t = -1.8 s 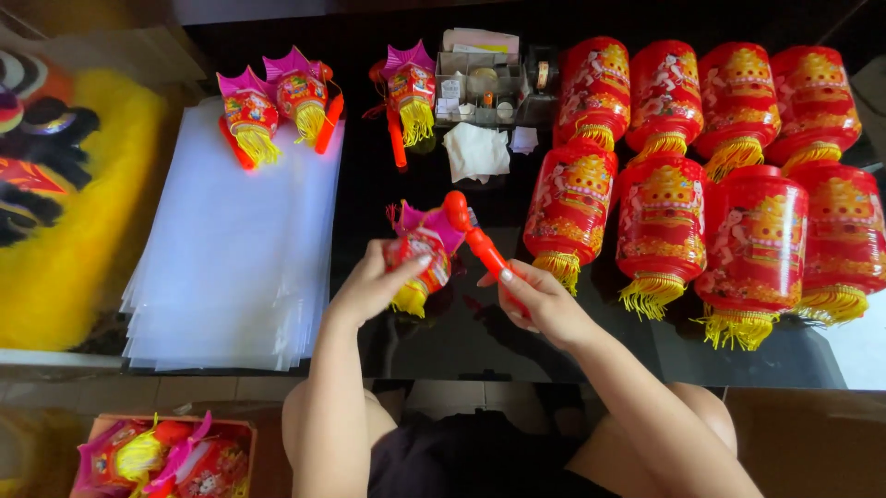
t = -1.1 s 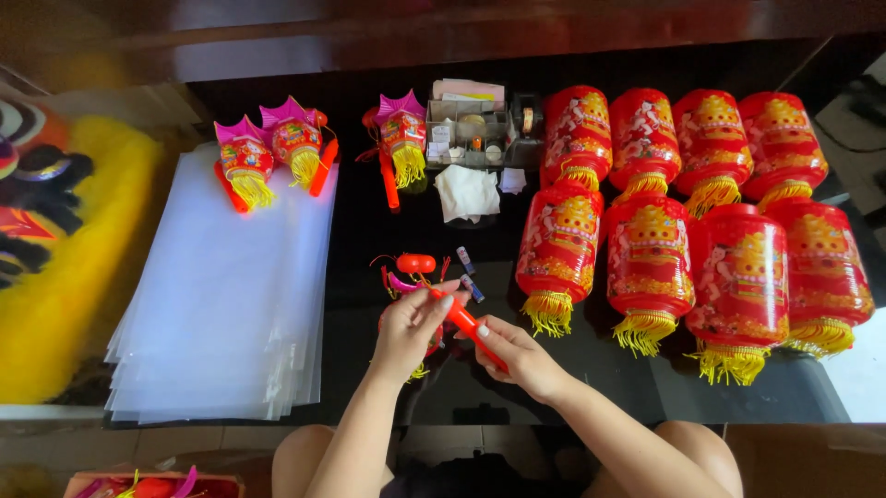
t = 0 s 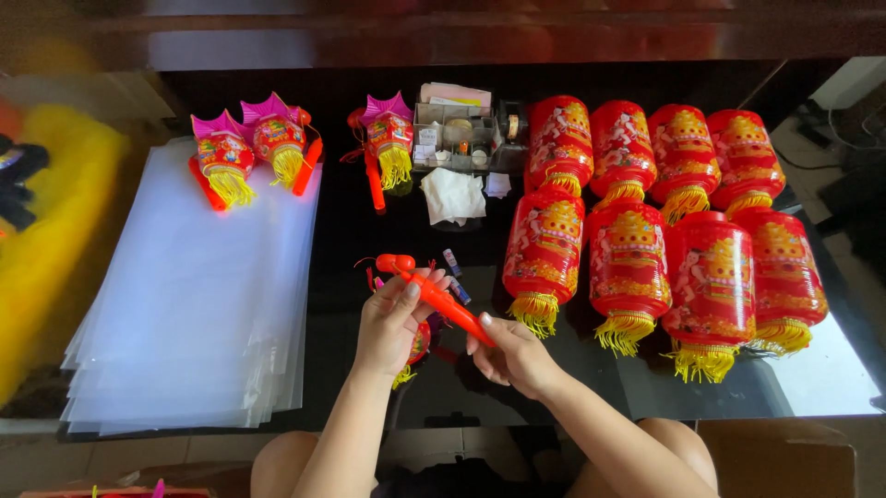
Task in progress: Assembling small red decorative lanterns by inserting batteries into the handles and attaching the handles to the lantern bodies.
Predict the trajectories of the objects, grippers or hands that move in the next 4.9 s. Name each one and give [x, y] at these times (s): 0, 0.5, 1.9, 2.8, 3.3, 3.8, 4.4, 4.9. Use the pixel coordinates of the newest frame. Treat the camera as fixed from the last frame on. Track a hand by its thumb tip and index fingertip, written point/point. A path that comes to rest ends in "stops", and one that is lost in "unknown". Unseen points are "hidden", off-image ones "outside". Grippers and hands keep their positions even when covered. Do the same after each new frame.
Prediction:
red lantern handle tube: [462, 318] [461, 312] [470, 311] [485, 282] [423, 288] [433, 290] [456, 302] [460, 305]
blue and white battery: [458, 289] [458, 289] [458, 289] [458, 289] [459, 286] [479, 275] [509, 259] [497, 273]
left hand: [419, 283]/[429, 267] [422, 288]/[430, 272] [417, 284]/[425, 268] [399, 281]/[400, 284] [434, 291]/[404, 288] [447, 293]/[416, 288] [461, 314]/[426, 306] [461, 320]/[423, 310]
right hand: [484, 313]/[469, 347] [490, 319]/[478, 348] [501, 312]/[468, 309] [499, 304]/[476, 293] [460, 305]/[453, 276] [464, 304]/[460, 290] [519, 262]/[532, 240] [499, 273]/[503, 251]

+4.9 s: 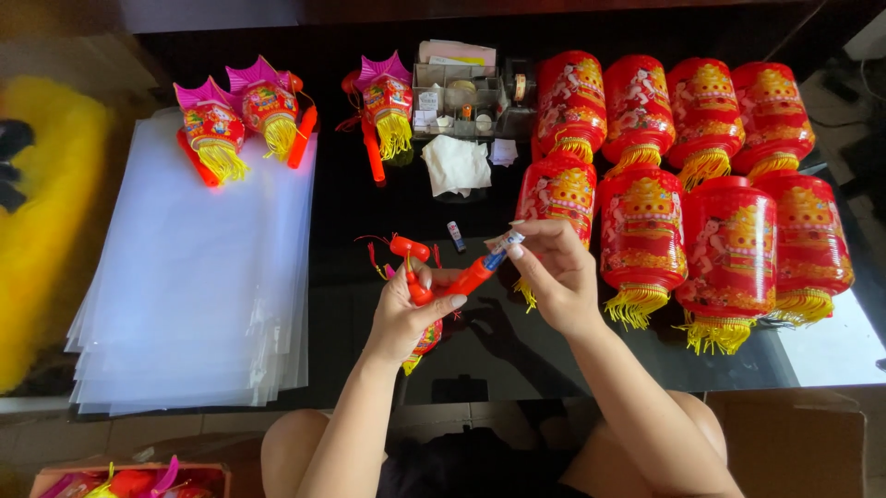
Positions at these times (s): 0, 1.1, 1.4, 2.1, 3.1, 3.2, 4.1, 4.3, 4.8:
small red lantern with pink roof and wired cap: [426, 333] [422, 333] [423, 333] [422, 335] [427, 335] [429, 337] [383, 317] stops
red lantern handle tube: [464, 284] [441, 273] [443, 274] [448, 280] [468, 311] [469, 303] [481, 292] stops
blue and white battery: [455, 235] [479, 214] [487, 206] [467, 243] hidden hidden hidden hidden hidden
left hand: [465, 299]/[425, 289] [442, 283]/[406, 281] [446, 282]/[411, 279] [452, 291]/[412, 282] [418, 260]/[428, 260] [428, 267]/[432, 262] [445, 274]/[445, 248] [448, 277]/[448, 246] [448, 283]/[449, 253]
right hand: [505, 250]/[509, 226] [461, 215]/[454, 201] [498, 202]/[508, 176] [464, 244]/[466, 226] [461, 305]/[452, 301] [462, 302]/[454, 296] [470, 295]/[470, 284] [474, 296]/[471, 288] [466, 300]/[467, 284]

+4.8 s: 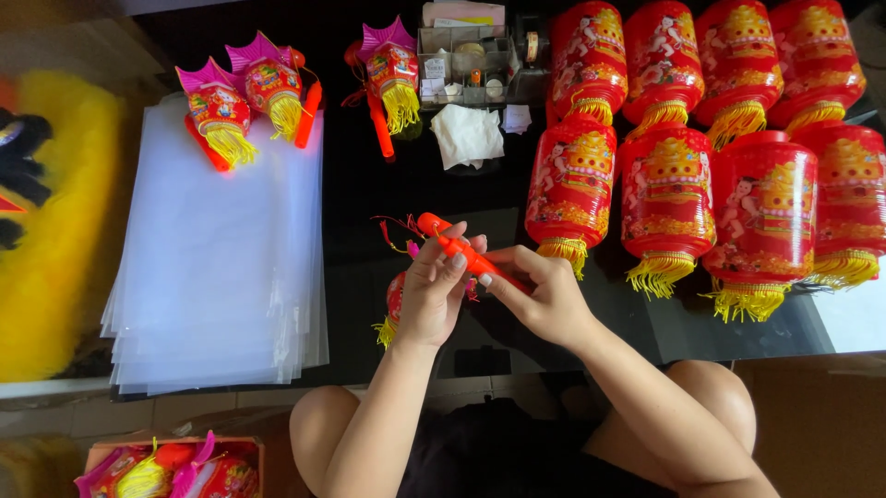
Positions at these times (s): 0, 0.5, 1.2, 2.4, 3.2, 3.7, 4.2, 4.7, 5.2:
small red lantern with pink roof and wired cap: [399, 295] [397, 292] [395, 295] [396, 295] [437, 300] [436, 303] [441, 300] stops

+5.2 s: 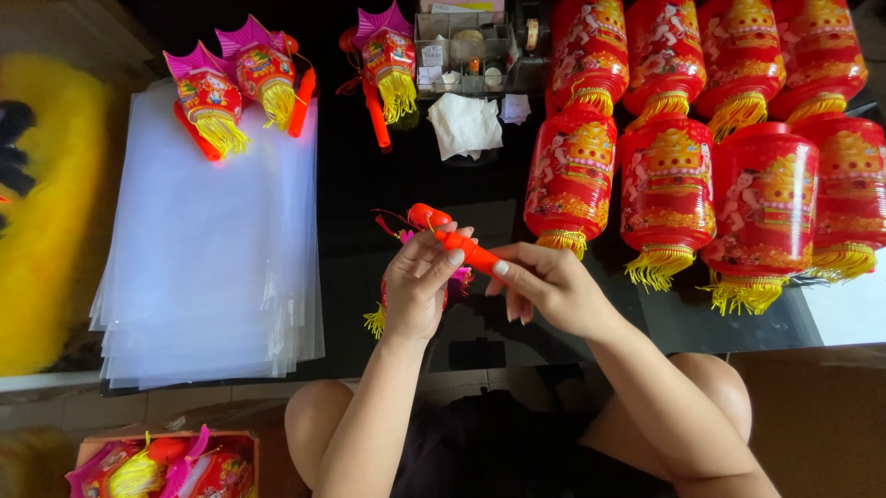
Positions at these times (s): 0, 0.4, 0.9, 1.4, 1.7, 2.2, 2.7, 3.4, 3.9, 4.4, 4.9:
small red lantern with pink roof and wired cap: [440, 292] [394, 289] [398, 288] [473, 272] [475, 266] [455, 248] [463, 252] [463, 251] [459, 240] [463, 245] [459, 224]
red lantern handle tube: [496, 267] [501, 266] [512, 284] [533, 258] [578, 231] [524, 247] [531, 247] [531, 246] [524, 250] [536, 256] [538, 252]
left hand: [461, 252]/[450, 223] [466, 255]/[454, 225] [468, 256]/[460, 221] [482, 325]/[460, 212] [490, 280]/[426, 193] [403, 227]/[438, 210] [414, 231]/[453, 218] [417, 233]/[451, 210] [486, 291]/[443, 208] [417, 248]/[459, 229] [411, 227]/[437, 199]
right hand: [496, 265]/[480, 264] [488, 269]/[484, 252] [504, 258]/[487, 288] [546, 268]/[513, 259] [590, 217]/[554, 198] [538, 226]/[508, 212] [545, 226]/[512, 208] [545, 225]/[513, 209] [536, 250]/[518, 225] [552, 259]/[517, 224] [554, 247]/[521, 218]

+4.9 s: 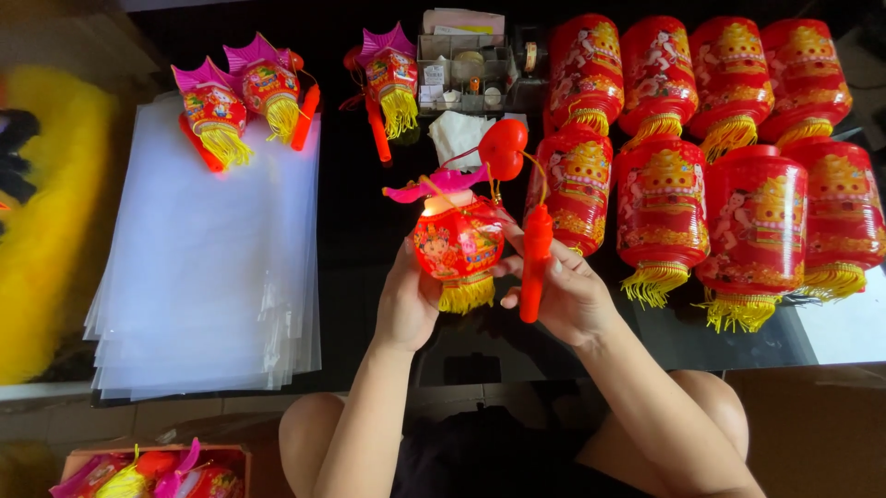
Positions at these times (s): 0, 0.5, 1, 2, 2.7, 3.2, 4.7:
small red lantern with pink roof and wired cap: [457, 239] [448, 249] [469, 258] [407, 261] [410, 262] [438, 264] [444, 300]
red lantern handle tube: [534, 268] [526, 267] [534, 263] [549, 263] [532, 273] [501, 272] [474, 269]
left hand: [410, 241]/[436, 214] [404, 228]/[459, 231] [430, 259]/[456, 253] [353, 252]/[431, 231] [359, 250]/[429, 231] [465, 281]/[414, 247] [417, 248]/[424, 230]
right hand: [550, 263]/[518, 235] [533, 231]/[497, 235] [547, 236]/[512, 222] [564, 230]/[528, 226] [547, 262]/[512, 235] [496, 268]/[478, 234] [487, 279]/[478, 280]

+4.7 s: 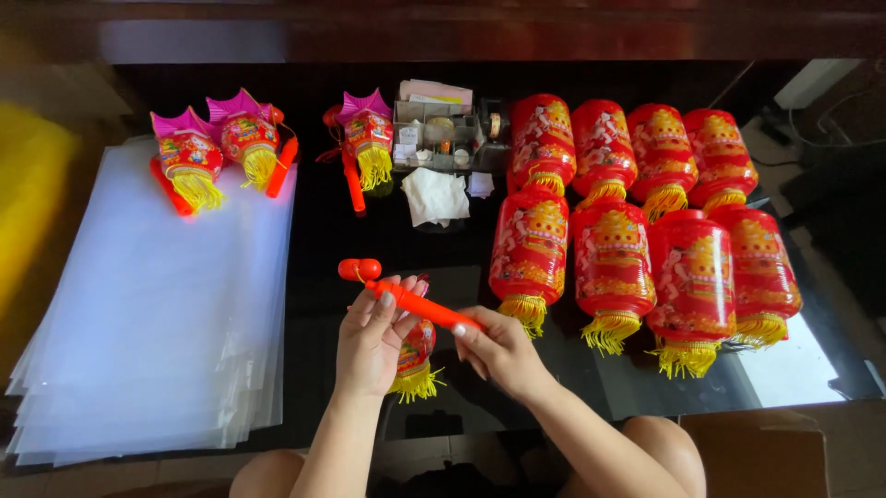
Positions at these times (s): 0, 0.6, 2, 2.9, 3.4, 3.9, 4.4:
small red lantern with pink roof and wired cap: [414, 346] [416, 344] [431, 334] [444, 344] [441, 342] [439, 325] [417, 313]
red lantern handle tube: [443, 315] [444, 312] [425, 374] [431, 423] [513, 420] [445, 381] [454, 353]
blue and white battery: hidden hidden [416, 319] [417, 337] [417, 346] [414, 341] [427, 330]
left hand: [389, 294]/[396, 277] [385, 295]/[390, 277] [395, 305]/[420, 301] [412, 311]/[430, 319] [408, 310]/[430, 307] [400, 300]/[422, 307] [395, 305]/[420, 300]
right hand: [456, 325]/[447, 326] [462, 320]/[450, 311] [434, 421]/[418, 401] [419, 470]/[417, 450] [509, 432]/[499, 421] [437, 387]/[438, 365] [432, 351]/[435, 326]

